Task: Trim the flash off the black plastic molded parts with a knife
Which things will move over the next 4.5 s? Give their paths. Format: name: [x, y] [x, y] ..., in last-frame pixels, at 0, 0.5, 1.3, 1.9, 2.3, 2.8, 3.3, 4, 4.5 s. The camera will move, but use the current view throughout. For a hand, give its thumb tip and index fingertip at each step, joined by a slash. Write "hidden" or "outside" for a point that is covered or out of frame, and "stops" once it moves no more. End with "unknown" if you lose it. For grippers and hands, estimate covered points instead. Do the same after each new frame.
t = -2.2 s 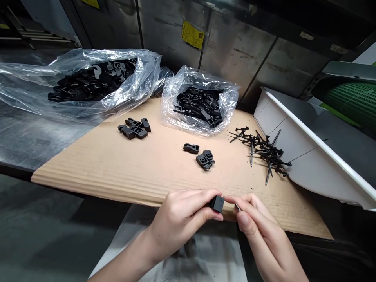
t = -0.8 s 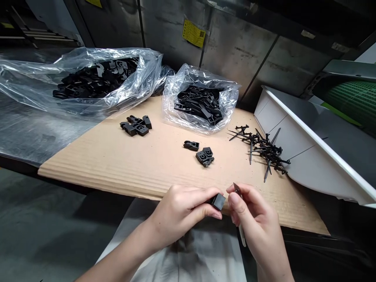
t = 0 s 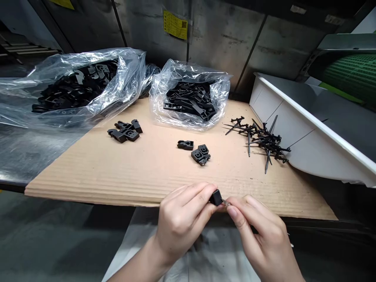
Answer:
small metal trimming knife: [228, 205] [228, 198] [239, 215] [223, 197] [222, 203] [223, 206] [231, 243] [226, 204] [229, 202]
black plastic molded part: [216, 197] [217, 200] [204, 181] [207, 196] [210, 200] [211, 202] [213, 204] [212, 200] [213, 211]
left hand: [211, 200]/[216, 190] [212, 202]/[220, 192] [204, 188]/[206, 174] [209, 198]/[218, 195] [205, 200]/[218, 198] [207, 203]/[219, 200] [208, 204]/[221, 201] [212, 203]/[222, 199] [214, 213]/[229, 210]
right hand: [232, 211]/[221, 212] [232, 206]/[222, 207] [245, 218]/[236, 216] [229, 205]/[221, 205] [224, 203]/[230, 226] [225, 207]/[228, 227] [220, 228]/[231, 256] [229, 211]/[221, 212] [233, 207]/[223, 213]

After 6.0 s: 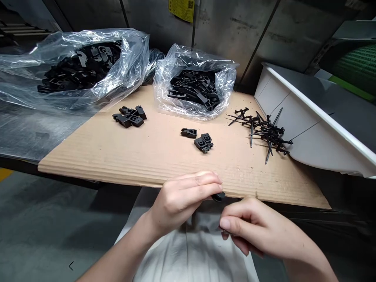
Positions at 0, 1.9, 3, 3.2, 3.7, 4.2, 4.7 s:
small metal trimming knife: [225, 231] [251, 196] [237, 177] [223, 180] [216, 191] [222, 174] [233, 193]
black plastic molded part: [189, 133] [185, 136] [205, 179] [206, 180] [207, 176] [205, 181] [202, 175]
left hand: [209, 195]/[224, 194] [186, 141]/[193, 136] [202, 184]/[213, 174] [202, 184]/[213, 174] [199, 181]/[211, 170] [202, 186]/[215, 174] [201, 182]/[208, 170]
right hand: [221, 218]/[233, 243] [249, 183]/[243, 169] [238, 182]/[231, 178] [228, 180]/[220, 190] [214, 194]/[214, 211] [211, 174]/[214, 183] [230, 182]/[218, 184]

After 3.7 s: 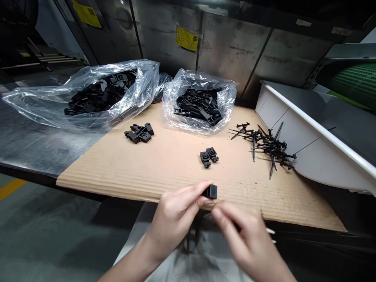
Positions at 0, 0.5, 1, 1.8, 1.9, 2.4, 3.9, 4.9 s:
small metal trimming knife: [220, 208] [225, 190] [237, 211] [227, 188] [232, 186] [234, 211] [230, 205] [232, 208]
black plastic molded part: [210, 192] [209, 198] [205, 192] [208, 196] [214, 199] [210, 193] [213, 197] [203, 199]
left hand: [203, 197]/[215, 186] [205, 202]/[218, 191] [205, 198]/[211, 186] [200, 194]/[216, 184] [205, 200]/[223, 187] [214, 199]/[222, 186] [215, 202]/[220, 200] [205, 204]/[214, 195]
right hand: [218, 211]/[218, 229] [214, 190]/[217, 200] [233, 198]/[222, 200] [219, 190]/[219, 176] [224, 189]/[226, 175] [232, 198]/[227, 181] [232, 216]/[221, 202] [233, 219]/[223, 205]

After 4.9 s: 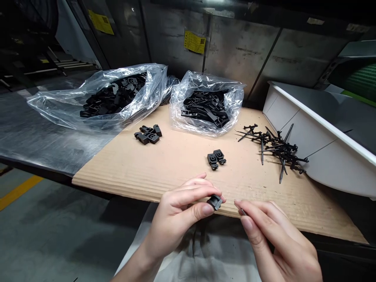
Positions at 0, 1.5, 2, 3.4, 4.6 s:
small metal trimming knife: [243, 212] [276, 232] [274, 235] [235, 206] [255, 211]
black plastic molded part: [214, 202] [229, 235] [231, 233] [224, 200] [226, 208]
left hand: [215, 206]/[225, 198] [233, 226]/[248, 220] [240, 239]/[255, 224] [225, 201]/[233, 200] [219, 206]/[233, 204]
right hand: [243, 223]/[234, 209] [243, 219]/[235, 220] [248, 222]/[241, 230] [238, 214]/[230, 214] [254, 222]/[245, 207]

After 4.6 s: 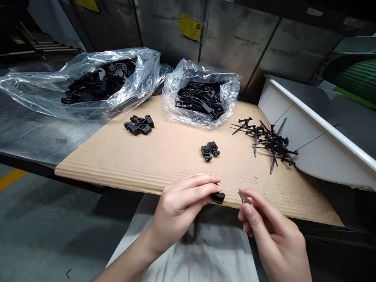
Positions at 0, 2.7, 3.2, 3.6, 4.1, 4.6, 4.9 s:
small metal trimming knife: [245, 200] hidden hidden hidden [251, 207] [231, 202] [253, 196]
black plastic molded part: [206, 153] hidden [203, 184] [210, 189] [231, 203] [221, 193] [221, 191]
left hand: [210, 195]/[224, 193] [204, 164]/[198, 158] [204, 159]/[207, 167] [218, 195]/[227, 158] [228, 200]/[241, 196] [223, 196]/[233, 191] [225, 196]/[233, 187]

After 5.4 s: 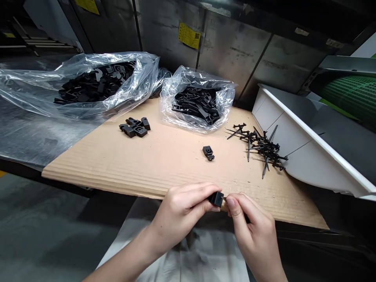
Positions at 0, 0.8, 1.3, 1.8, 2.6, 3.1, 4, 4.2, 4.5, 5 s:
small metal trimming knife: [227, 199] [235, 199] [240, 202] [229, 204] [234, 202] [230, 201] [239, 232] [249, 227] [236, 219] [220, 196]
black plastic molded part: [216, 199] [217, 199] [214, 195] [217, 194] [217, 198] [217, 199] [215, 194] [207, 183] [206, 188] [204, 190]
left hand: [214, 201]/[227, 194] [215, 200]/[227, 194] [210, 195]/[221, 185] [211, 196]/[218, 187] [211, 200]/[217, 190] [208, 200]/[221, 192] [213, 197]/[222, 185] [214, 194]/[217, 181] [210, 192]/[212, 173] [205, 192]/[215, 189]
right hand: [230, 200]/[224, 215] [224, 200]/[222, 206] [234, 208]/[231, 187] [234, 213]/[225, 201] [236, 211]/[227, 203] [235, 209]/[226, 205] [227, 233]/[223, 208] [239, 231]/[232, 211] [232, 226]/[223, 207] [223, 205]/[215, 195]

